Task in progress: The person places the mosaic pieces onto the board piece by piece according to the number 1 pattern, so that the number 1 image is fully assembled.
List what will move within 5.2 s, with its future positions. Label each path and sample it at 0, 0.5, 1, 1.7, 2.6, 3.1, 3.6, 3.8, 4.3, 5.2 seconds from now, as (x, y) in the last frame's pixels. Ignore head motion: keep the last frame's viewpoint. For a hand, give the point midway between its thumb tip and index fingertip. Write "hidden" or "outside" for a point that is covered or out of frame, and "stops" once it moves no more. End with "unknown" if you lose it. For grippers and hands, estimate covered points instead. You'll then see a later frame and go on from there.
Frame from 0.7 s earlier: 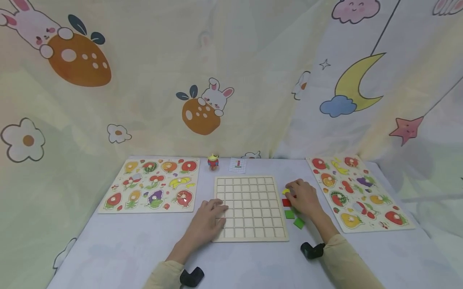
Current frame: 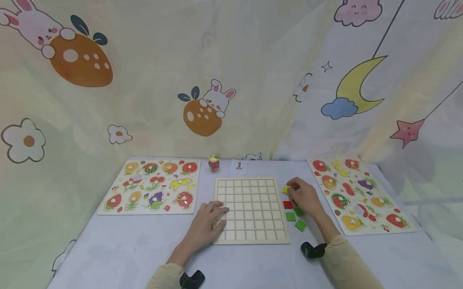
yellow square tile: (286, 190) (275, 186) (265, 186) (250, 187) (239, 189) stops
right hand: (290, 188) (280, 183) (270, 184) (254, 183) (242, 186) (241, 189) (253, 189) (263, 190) (293, 193) (308, 201)

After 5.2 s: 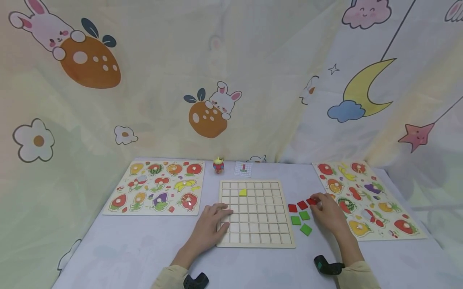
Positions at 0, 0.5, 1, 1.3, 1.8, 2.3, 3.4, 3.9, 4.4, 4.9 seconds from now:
red square tile: (312, 201) (300, 196) (277, 194) (273, 194) (267, 193) (258, 193) (251, 192) stops
right hand: (313, 204) (302, 197) (279, 196) (275, 195) (269, 194) (261, 192) (259, 191) (280, 192) (299, 198) (304, 205)

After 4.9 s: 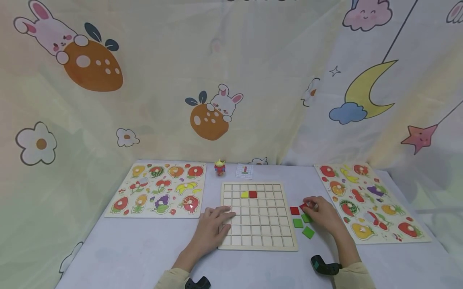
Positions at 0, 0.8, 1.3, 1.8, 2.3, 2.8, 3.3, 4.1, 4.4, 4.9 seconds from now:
red square tile: (304, 207) (302, 203) (290, 202) (279, 201) (268, 200) (261, 202) (256, 202) stops
right hand: (306, 207) (307, 200) (295, 200) (283, 199) (272, 197) (265, 199) (260, 200) stops

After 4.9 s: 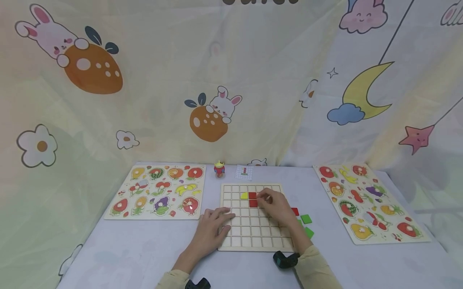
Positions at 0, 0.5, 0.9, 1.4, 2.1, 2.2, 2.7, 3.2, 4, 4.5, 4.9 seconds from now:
red square tile: (295, 211) (295, 211) (294, 211) (294, 211) (295, 211) (294, 210) (291, 206) (283, 205) (274, 205) (268, 205) (261, 208)
right hand: (259, 201) (277, 203) (288, 206) (297, 210) (299, 210) (299, 209) (295, 204) (287, 203) (278, 203) (272, 204) (265, 207)

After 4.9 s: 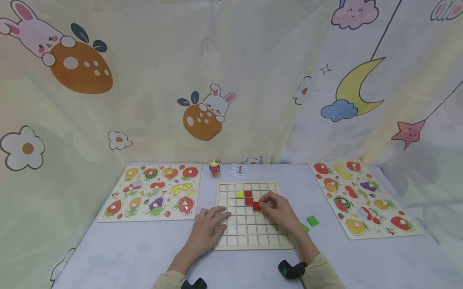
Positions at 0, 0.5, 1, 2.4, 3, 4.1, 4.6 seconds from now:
green square tile: (293, 221) (293, 221) (293, 221) hidden (293, 221) (283, 213) (272, 214)
right hand: (261, 205) (256, 207) (254, 209) (286, 215) (293, 223) (283, 216) (272, 217)

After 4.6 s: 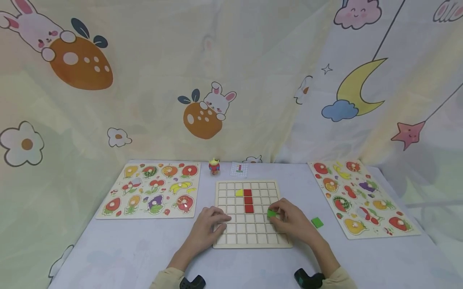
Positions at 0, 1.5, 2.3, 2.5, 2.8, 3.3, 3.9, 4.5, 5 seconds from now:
green square tile: (271, 214) (243, 217) stops
right hand: (271, 216) (242, 219) (242, 218) (250, 217) (264, 218) (284, 224) (299, 233) (303, 235) (299, 231)

